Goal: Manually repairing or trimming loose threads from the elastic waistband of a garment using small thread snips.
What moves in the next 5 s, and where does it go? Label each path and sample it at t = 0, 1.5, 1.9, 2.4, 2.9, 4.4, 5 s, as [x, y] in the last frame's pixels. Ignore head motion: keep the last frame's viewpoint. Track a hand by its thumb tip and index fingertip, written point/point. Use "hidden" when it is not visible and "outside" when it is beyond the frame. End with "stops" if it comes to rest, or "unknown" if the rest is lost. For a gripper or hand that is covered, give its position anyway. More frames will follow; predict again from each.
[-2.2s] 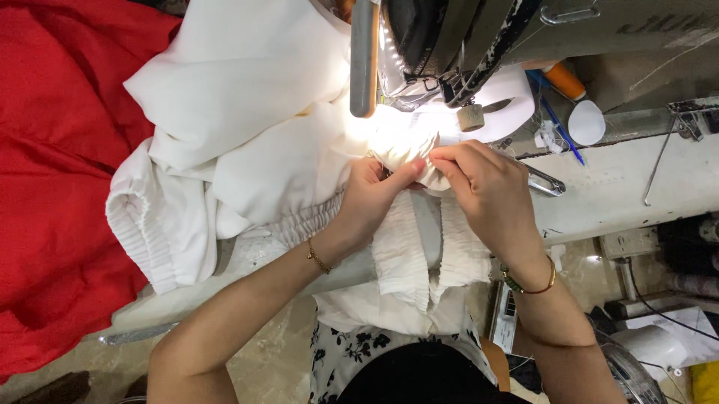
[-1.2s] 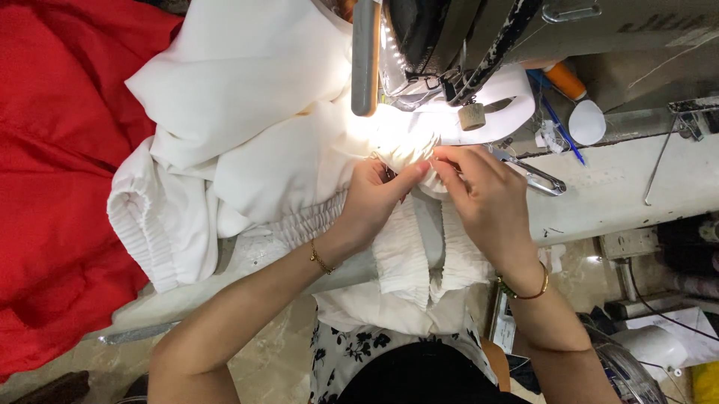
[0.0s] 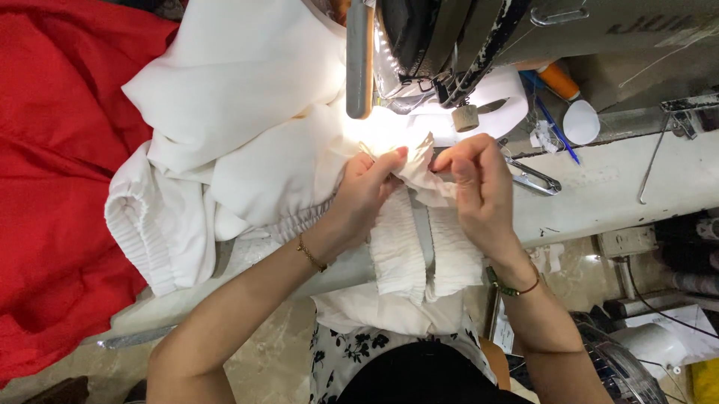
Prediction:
white gathered elastic waistband: [418, 171] [421, 175] [424, 165] [436, 173] [428, 170] [412, 173] [408, 184]
small metal thread snips: [534, 177] [456, 164] [473, 179] [514, 165] [487, 140] [447, 167] [425, 181]
left hand: [403, 152]/[421, 160] [416, 167]/[422, 171] [438, 194]/[434, 185] [402, 160]/[406, 168] [399, 154]/[401, 167] [400, 157]/[392, 146] [403, 159]/[386, 148]
right hand: [456, 158]/[453, 162] [437, 172]/[451, 174] [453, 194]/[463, 164] [482, 176]/[475, 184] [473, 137]/[484, 118] [427, 171]/[429, 148] [417, 182]/[420, 163]

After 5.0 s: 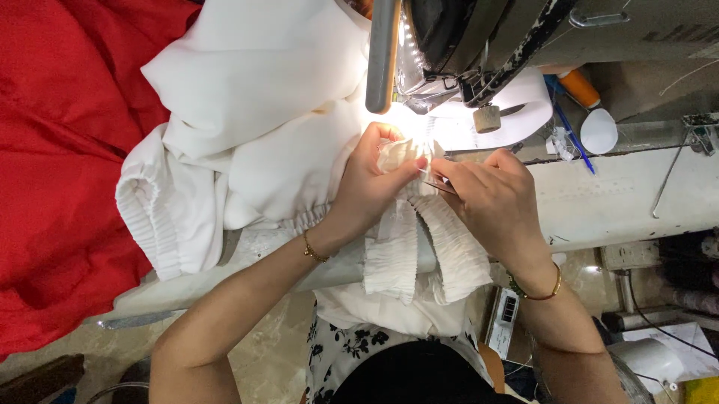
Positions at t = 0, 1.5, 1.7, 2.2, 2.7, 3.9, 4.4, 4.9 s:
white gathered elastic waistband: [422, 185] [433, 185] [432, 182] [436, 176] [462, 164] [413, 220] stops
small metal thread snips: [443, 184] hidden hidden [488, 224] [556, 151] [447, 167] stops
left hand: [420, 160]/[402, 148] [424, 164]/[418, 154] [417, 158]/[417, 149] [410, 138]/[408, 126] [425, 169]/[414, 160] [407, 150]/[389, 131] stops
right hand: [432, 184]/[437, 165] [580, 297]/[557, 287] [593, 286]/[569, 271] [457, 233]/[475, 214] [545, 136]/[544, 124] [438, 173]/[423, 147] stops

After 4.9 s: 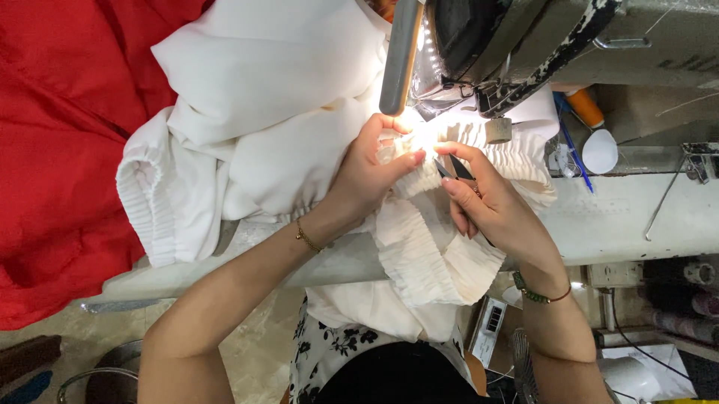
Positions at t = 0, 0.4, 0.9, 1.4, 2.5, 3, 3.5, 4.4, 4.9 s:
white gathered elastic waistband: [417, 224] [416, 225] [413, 224] [412, 223] [437, 241] [447, 185] [444, 181] [424, 166] [422, 167]
small metal thread snips: [457, 175] [456, 175] [458, 173] [458, 174] [489, 191] [488, 197] [467, 200] [458, 179] [456, 178]
left hand: [420, 155]/[405, 136] [419, 155]/[405, 137] [420, 155]/[405, 137] [422, 156]/[409, 139] [421, 191]/[436, 170] [471, 283]/[476, 282] [424, 171]/[443, 174] stops
right hand: [447, 183]/[437, 155] [445, 182]/[435, 153] [447, 182]/[436, 153] [449, 182]/[439, 154] [456, 202]/[470, 144] [468, 189]/[479, 182] [459, 190]/[462, 180] [453, 189]/[445, 155] [454, 185]/[445, 156]

